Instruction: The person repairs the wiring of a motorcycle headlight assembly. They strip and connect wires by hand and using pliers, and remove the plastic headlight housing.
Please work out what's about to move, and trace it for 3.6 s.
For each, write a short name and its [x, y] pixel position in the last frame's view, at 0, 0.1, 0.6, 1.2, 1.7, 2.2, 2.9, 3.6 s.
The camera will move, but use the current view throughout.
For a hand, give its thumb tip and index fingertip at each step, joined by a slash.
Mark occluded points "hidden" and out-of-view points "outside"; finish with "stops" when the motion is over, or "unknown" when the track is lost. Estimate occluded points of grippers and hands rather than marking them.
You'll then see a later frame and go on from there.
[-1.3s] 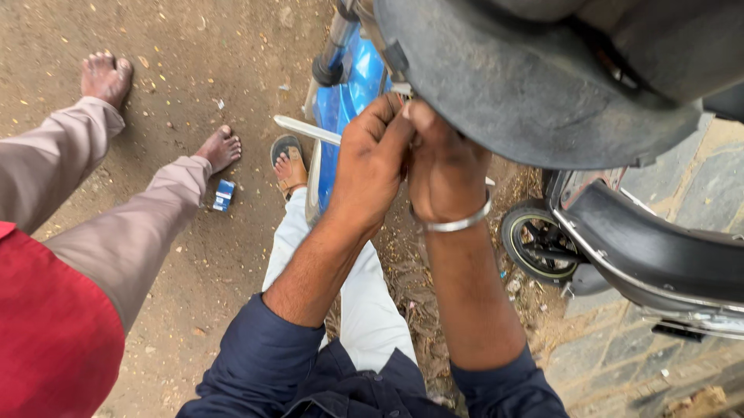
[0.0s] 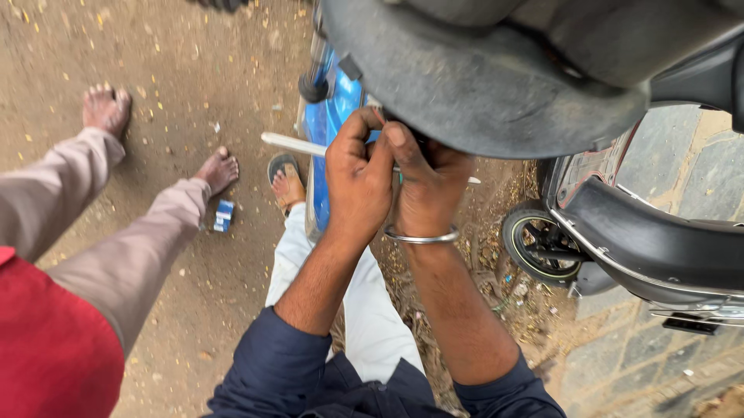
white headlight wire connector: [375, 104] [379, 108] [383, 105] [363, 114] [372, 117] [365, 116] hidden hidden
left hand: [394, 125]/[394, 126] [396, 125]/[398, 125] [405, 129]/[399, 135] [393, 130]/[382, 122] [396, 131]/[385, 133] [408, 134]/[391, 116] [389, 113]/[381, 107] [368, 238]/[360, 228]
right hand: [401, 128]/[423, 113] [400, 118]/[416, 105] [426, 103]/[428, 94] [414, 165]/[421, 142] [400, 112]/[409, 102] [415, 170]/[405, 158] outside/[409, 410] outside

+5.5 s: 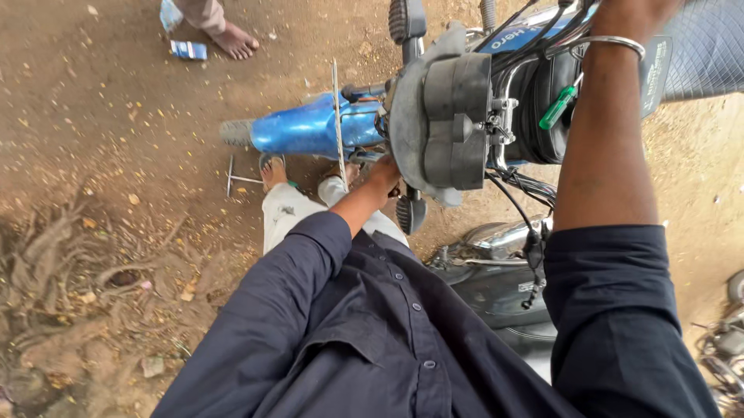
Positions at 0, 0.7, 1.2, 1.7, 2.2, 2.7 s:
blue plastic headlight housing: hidden hidden outside outside [309, 53] [343, 78]
white headlight wire connector: hidden [345, 83] [411, 70] [411, 50] [416, 55] hidden
left hand: [404, 157]/[405, 162] [355, 98]/[346, 88] outside [188, 47]/outside [169, 43]/outside [263, 15]/outside
right hand: outside [364, 106]/[362, 66] [414, 77]/[420, 66] [414, 65]/[396, 62] [426, 66]/[415, 54] [352, 105]/[380, 33]

